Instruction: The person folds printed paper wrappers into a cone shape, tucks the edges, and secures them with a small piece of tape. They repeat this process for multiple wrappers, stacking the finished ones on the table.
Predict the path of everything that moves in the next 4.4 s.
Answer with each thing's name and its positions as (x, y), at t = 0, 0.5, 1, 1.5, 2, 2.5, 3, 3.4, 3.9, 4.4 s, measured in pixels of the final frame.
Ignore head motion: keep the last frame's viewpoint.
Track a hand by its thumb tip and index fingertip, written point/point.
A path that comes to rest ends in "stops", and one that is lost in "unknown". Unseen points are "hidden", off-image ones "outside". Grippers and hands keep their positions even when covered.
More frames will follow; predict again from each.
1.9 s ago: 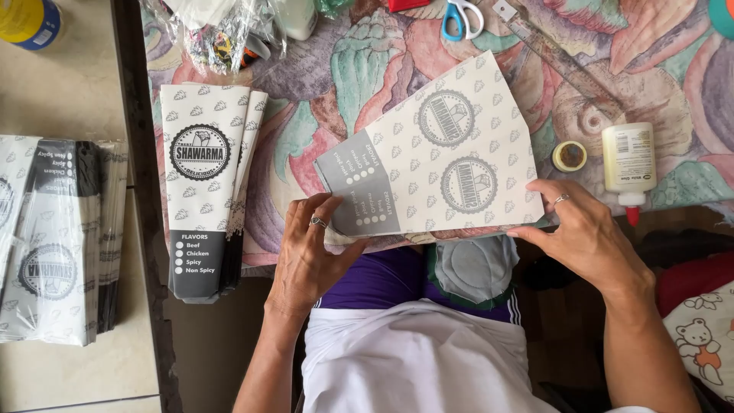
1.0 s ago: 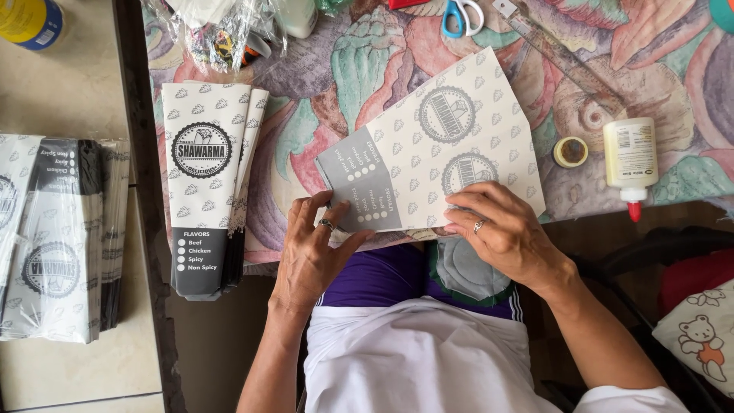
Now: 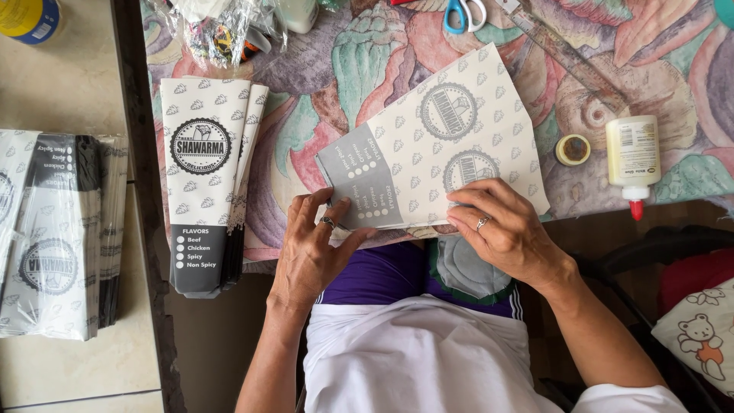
left hand: (372, 229)/(347, 203) (373, 228)/(346, 200) (373, 229)/(346, 202) (373, 221)/(346, 200) (361, 215)/(347, 200) (359, 220)/(348, 199) (360, 219)/(355, 221) (354, 221)/(349, 217) (353, 217)/(349, 222) (353, 215)/(346, 223)
right hand: (452, 214)/(451, 215) (449, 218)/(452, 215) (450, 213)/(452, 214) (439, 223)/(449, 213) (439, 212)/(440, 209) (411, 217)/(410, 218) (406, 220)/(404, 219) (405, 216)/(405, 218) (405, 212)/(408, 217) (405, 204)/(407, 210)

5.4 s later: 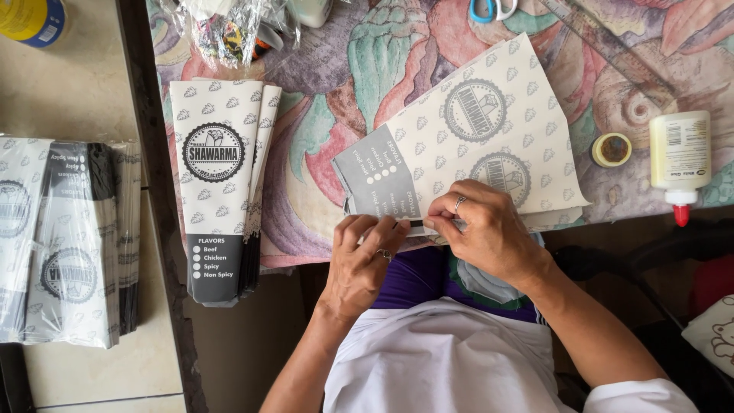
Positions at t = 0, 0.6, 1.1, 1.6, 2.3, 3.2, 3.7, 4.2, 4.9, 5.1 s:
small yellow tape roll: (611, 149) (611, 149) (611, 149) (611, 149) (611, 149) (611, 149) (611, 149) (611, 149) (564, 218) (516, 226)
left hand: (390, 235)/(407, 231) (394, 254)/(427, 226) (391, 245)/(447, 227) (380, 247)/(458, 228) (380, 237)/(477, 220) (378, 239)/(477, 221) (377, 237)/(476, 219) (382, 239)/(476, 221) (385, 241)/(476, 220) (398, 240)/(476, 218)
right hand: (430, 214)/(431, 217) (448, 215)/(451, 217) (476, 219)/(490, 219) (485, 216)/(495, 216) (515, 214)/(524, 213) (521, 209)/(536, 213) (561, 201)/(568, 204) (623, 183)/(606, 176) (551, 230)/(560, 212) (505, 241)/(509, 224)

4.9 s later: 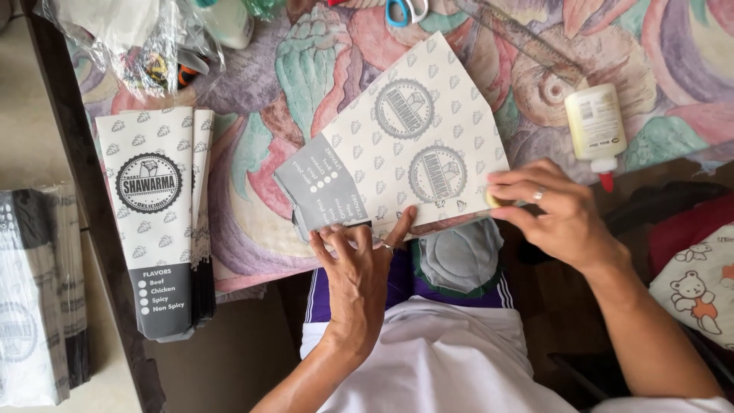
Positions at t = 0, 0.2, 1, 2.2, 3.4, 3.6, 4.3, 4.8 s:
small yellow tape roll: (497, 197) (454, 211) (417, 213) (389, 221) (260, 222) stops
left hand: (336, 245)/(415, 211) (349, 242)/(416, 209) (352, 250)/(372, 223) (400, 231)/(390, 222) (313, 230)/(321, 226) (323, 227)/(325, 243) (331, 217)/(339, 207) (376, 248)/(373, 227)
right hand: (488, 210)/(491, 192) (447, 227)/(447, 210) (413, 223)/(412, 212) (410, 217)/(403, 220) (404, 227)/(401, 212) (405, 224)/(402, 213) (404, 207)/(406, 209) (428, 195)/(425, 196)

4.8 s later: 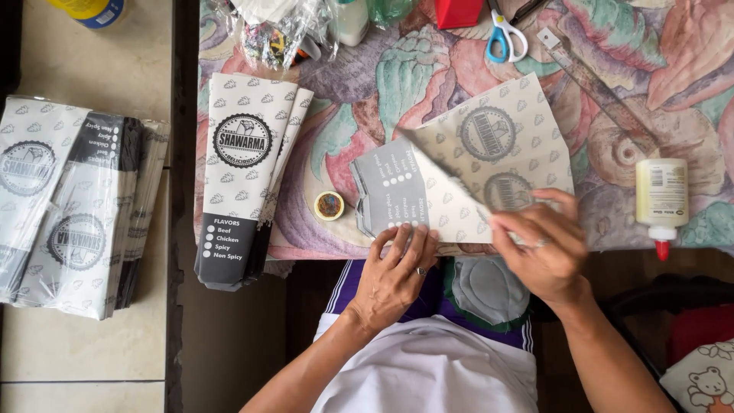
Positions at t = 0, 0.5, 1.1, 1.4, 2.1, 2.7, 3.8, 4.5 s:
printed shawarma paper wrapper: (470, 172) (467, 164) (462, 170) (460, 185) (469, 189) stops
left hand: (433, 254)/(437, 234) (440, 249)/(435, 217) (445, 250)/(430, 214) (442, 247)/(429, 213) (392, 209)/(399, 201) (396, 202)/(402, 201) (399, 199)/(401, 200) (400, 206)/(410, 202)
right hand: (498, 217)/(496, 217) (461, 211)/(464, 231) (452, 116)/(455, 108) (470, 167)/(466, 158) (454, 214)/(453, 218) (494, 223)/(489, 224) (525, 223)/(519, 222) (524, 221)/(521, 218)

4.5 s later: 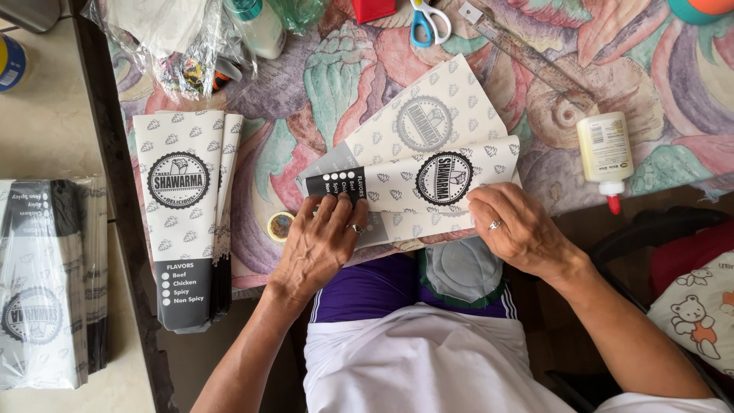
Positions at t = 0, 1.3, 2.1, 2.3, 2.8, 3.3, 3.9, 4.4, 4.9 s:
printed shawarma paper wrapper: (417, 184) (409, 194) (416, 187) (415, 189) (418, 185) (401, 187) (411, 184) (409, 186) (412, 194)
small yellow tape roll: (281, 226) (281, 226) (281, 226) (301, 209) (340, 177) (434, 155) (305, 182) (474, 148) (479, 179)
left hand: (353, 214)/(361, 208) (361, 219)/(372, 221) (427, 248)/(412, 206) (417, 247)/(410, 223) (421, 251)/(426, 211) (400, 240)/(422, 204) (418, 251)/(424, 208) stops
right hand: (475, 205)/(472, 203) (487, 216)/(473, 214) (286, 245)/(288, 241) (295, 235)/(283, 236) (335, 187)/(328, 180) (439, 177)/(428, 163) (308, 191)/(300, 184) (469, 164)/(466, 152) (360, 183)/(353, 174)

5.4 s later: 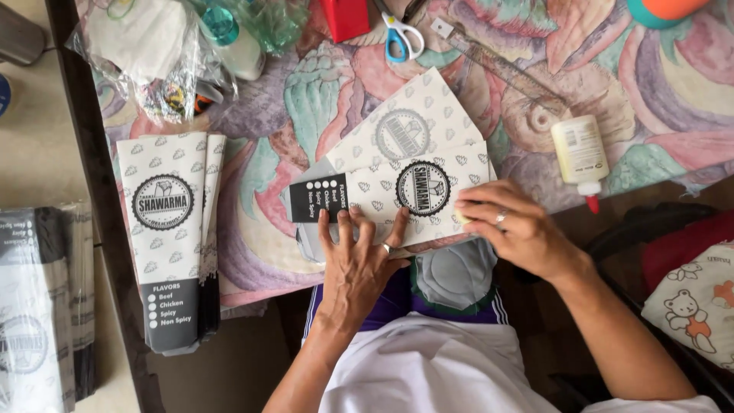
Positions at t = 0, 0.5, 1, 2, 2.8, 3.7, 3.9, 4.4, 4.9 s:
printed shawarma paper wrapper: (396, 195) (392, 203) (198, 187) (175, 228) (164, 237) stops
small yellow tape roll: (463, 213) (517, 174) (518, 170) (521, 164) stops
left hand: (407, 262)/(407, 210) (370, 229)/(411, 210) (163, 238)/(171, 233) (213, 276)/(158, 261) (309, 255)/(293, 238) (343, 250)/(341, 241) (342, 247)/(340, 242) (334, 246)/(339, 246) (320, 252)/(315, 253)
right hand: (463, 226)/(457, 207) (522, 180)/(512, 166) (513, 180)/(515, 165) (434, 235)/(430, 228) (432, 232)/(426, 226) (424, 241)/(421, 227) (424, 233)/(421, 226) (399, 239)/(396, 233) (376, 240)/(375, 239)

